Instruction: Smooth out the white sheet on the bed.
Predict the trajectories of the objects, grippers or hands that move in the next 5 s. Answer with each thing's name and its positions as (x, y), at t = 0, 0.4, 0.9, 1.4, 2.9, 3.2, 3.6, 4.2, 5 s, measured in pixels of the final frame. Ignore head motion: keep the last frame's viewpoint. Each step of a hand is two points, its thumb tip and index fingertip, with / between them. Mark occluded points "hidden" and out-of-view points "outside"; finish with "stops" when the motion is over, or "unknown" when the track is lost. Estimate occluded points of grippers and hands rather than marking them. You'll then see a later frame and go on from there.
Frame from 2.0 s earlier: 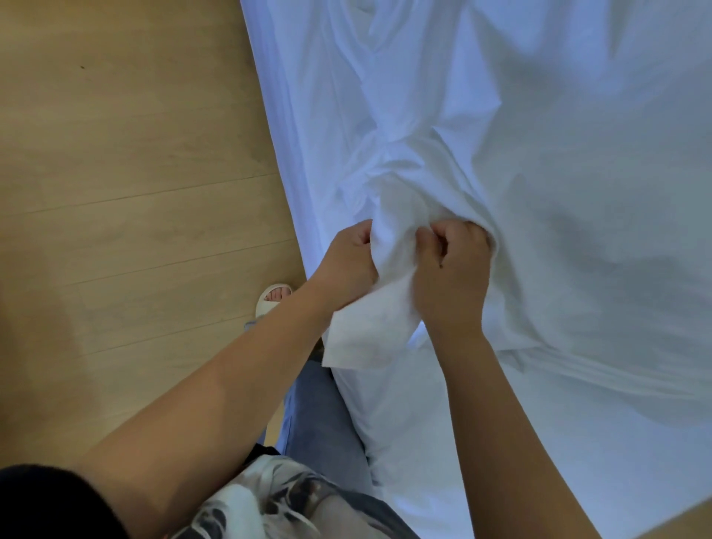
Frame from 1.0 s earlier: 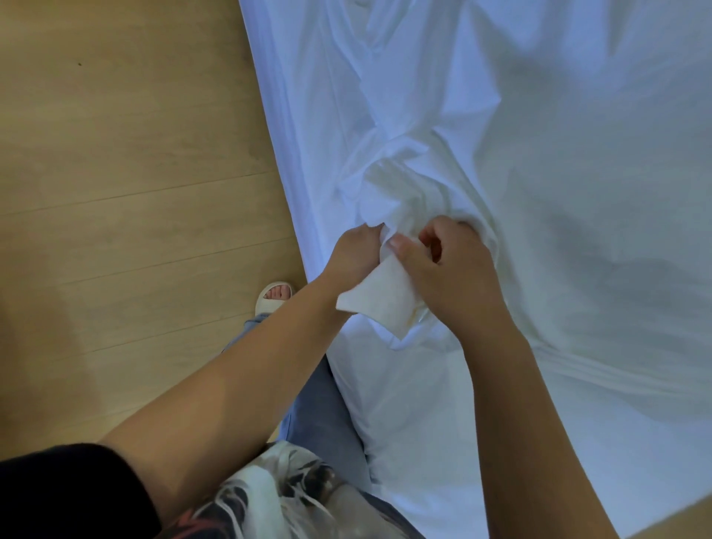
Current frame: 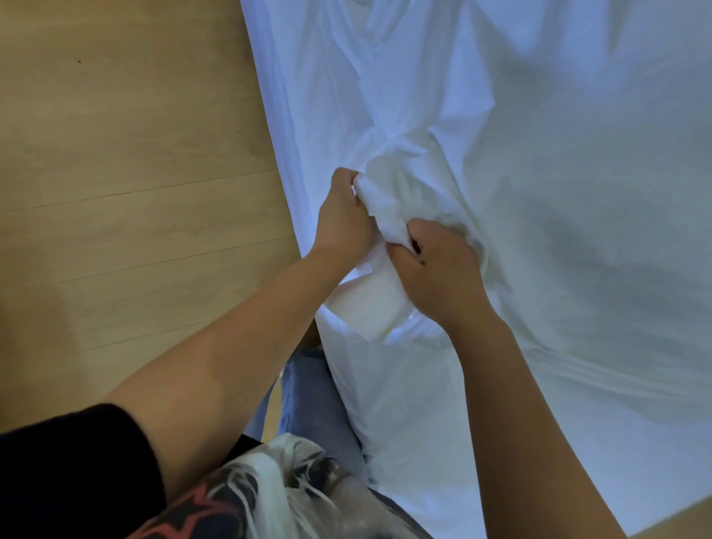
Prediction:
white bed sheet: (532, 189) (528, 187) (535, 177) (524, 140) (508, 174) (507, 176) (509, 182) (504, 183) (514, 190)
left hand: (365, 195)/(362, 185) (350, 175)/(343, 182) (371, 193)/(389, 204) (364, 173)/(380, 186) (362, 228)/(365, 228) (355, 217)/(354, 225) (334, 190)/(334, 195) (377, 218)/(383, 241) (392, 226)/(382, 229)
right hand: (396, 237)/(418, 259) (401, 223)/(426, 244) (397, 210)/(421, 222) (409, 141)/(409, 158) (393, 200)/(411, 214) (388, 198)/(407, 213) (360, 223)/(391, 209) (417, 248)/(422, 252) (419, 224)/(424, 239)

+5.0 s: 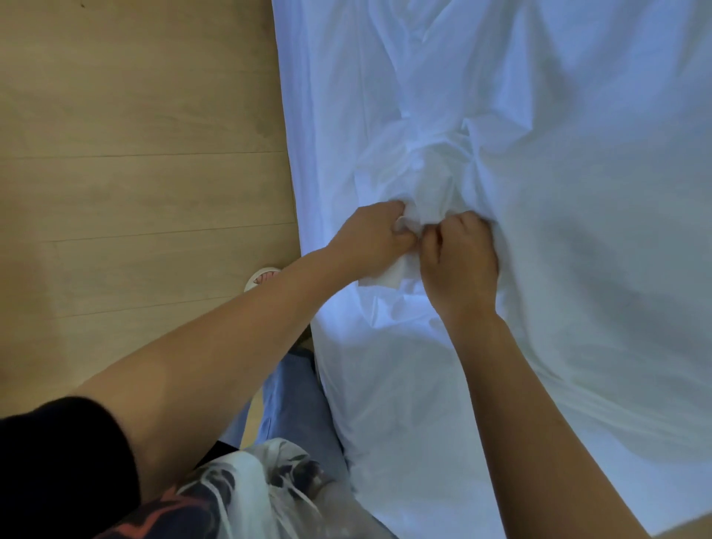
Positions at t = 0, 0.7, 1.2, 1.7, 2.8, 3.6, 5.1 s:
white bed sheet: (545, 206) (595, 227) (601, 238) (599, 242) (646, 203) (625, 186) outside
left hand: (407, 228)/(396, 229) (452, 286)/(405, 276) (432, 282)/(381, 290) (445, 294)/(407, 280) (422, 119)/(428, 128) (359, 192)/(365, 202) outside
right hand: (436, 229)/(439, 246) (488, 309)/(489, 312) (508, 302)/(497, 316) (411, 301)/(446, 284) (488, 328)/(512, 347) (530, 325)/(518, 321) outside

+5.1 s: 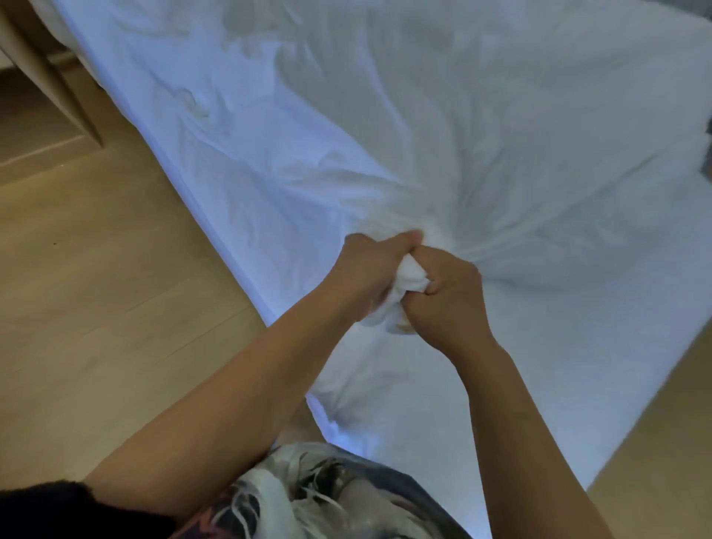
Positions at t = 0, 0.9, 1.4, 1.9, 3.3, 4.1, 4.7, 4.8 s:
white bed sheet: (445, 128) (598, 238) (504, 227) (485, 196) outside outside outside outside
left hand: (420, 228)/(413, 243) (617, 520)/outside (450, 478)/(432, 465) (373, 422)/(362, 442) outside outside outside outside
right hand: (410, 281)/(413, 283) outside (468, 525)/(450, 502) (384, 423)/(389, 411) outside outside outside outside

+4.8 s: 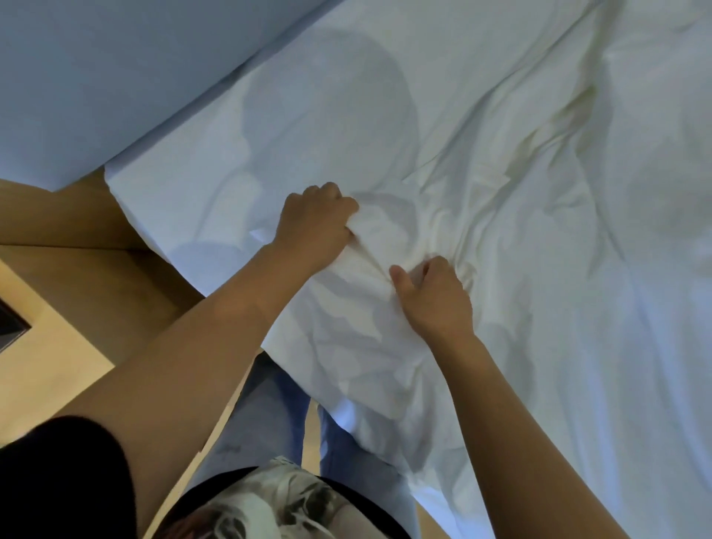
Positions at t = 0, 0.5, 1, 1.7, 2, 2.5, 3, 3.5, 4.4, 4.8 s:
white bed sheet: (556, 278) (561, 260) (537, 250) (573, 246) (575, 262) (348, 110) (441, 177) (498, 157) (670, 220) (676, 253)
left hand: (346, 219)/(352, 197) (377, 198)/(334, 188) (373, 248)/(359, 215) (328, 301)/(314, 286) (338, 311)/(330, 287) outside (227, 204)/(215, 182) (369, 148)/(322, 134) (675, 201)/(592, 217) (688, 307)/(673, 318)
right hand: (397, 262)/(418, 274) (484, 223)/(480, 232) (382, 208)/(398, 187) (416, 215)/(465, 204) (400, 299)/(383, 246) (35, 67)/outside (328, 200)/(357, 173) (405, 120)/(422, 122) (672, 256)/(656, 273) outside/(708, 341)

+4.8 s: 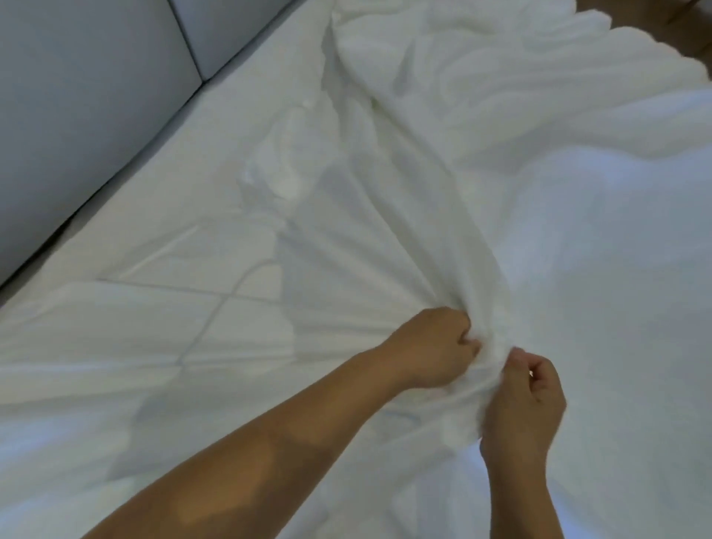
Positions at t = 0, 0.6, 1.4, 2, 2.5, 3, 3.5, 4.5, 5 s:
white bed sheet: (467, 278) (387, 254) (356, 240) (327, 225) (298, 195) (307, 219) (303, 241) (217, 337) (210, 351)
left hand: (468, 334)/(454, 352) (243, 215)/(246, 215) (215, 223)/(214, 232) (194, 234)/(185, 222) (143, 211)/(150, 174) (132, 240)/(137, 250) (135, 263)/(113, 248) (66, 362)/(66, 379) (90, 400)/(85, 412)
right hand: (513, 347)/(498, 363) (287, 211)/(300, 199) (269, 219)/(284, 242) (190, 192)/(220, 218) (224, 161)/(210, 160) (191, 206)/(214, 219) (220, 251)/(228, 231) (77, 262)/(115, 250) (88, 271)/(106, 252)

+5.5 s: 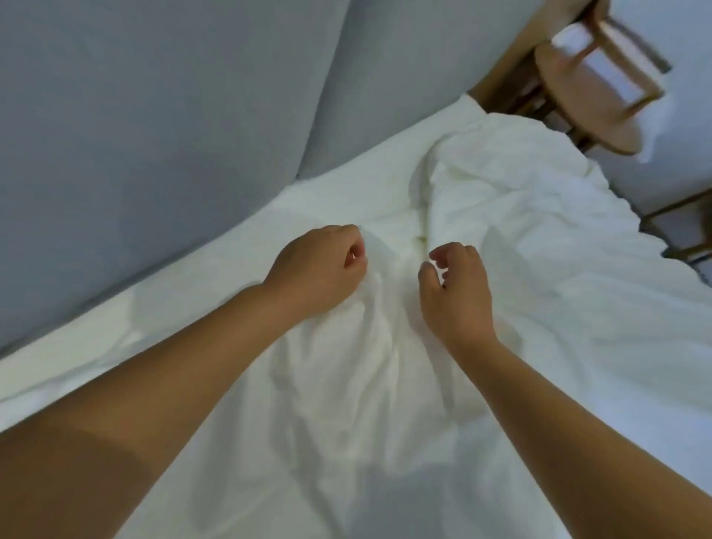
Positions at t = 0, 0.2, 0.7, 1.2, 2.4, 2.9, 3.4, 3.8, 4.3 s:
white bed sheet: (434, 367) (486, 335) (490, 316) (486, 324) (651, 428) (549, 466) outside outside outside
left hand: (364, 252)/(360, 257) (459, 278)/(429, 258) (477, 328)/(447, 284) (486, 347)/(462, 294) (609, 333)/(603, 296) outside/(472, 451) outside outside outside
right hand: (429, 260)/(431, 251) (477, 267)/(503, 259) (536, 306)/(530, 312) (513, 332)/(516, 332) (614, 356)/(599, 365) (493, 512)/(509, 463) outside outside outside

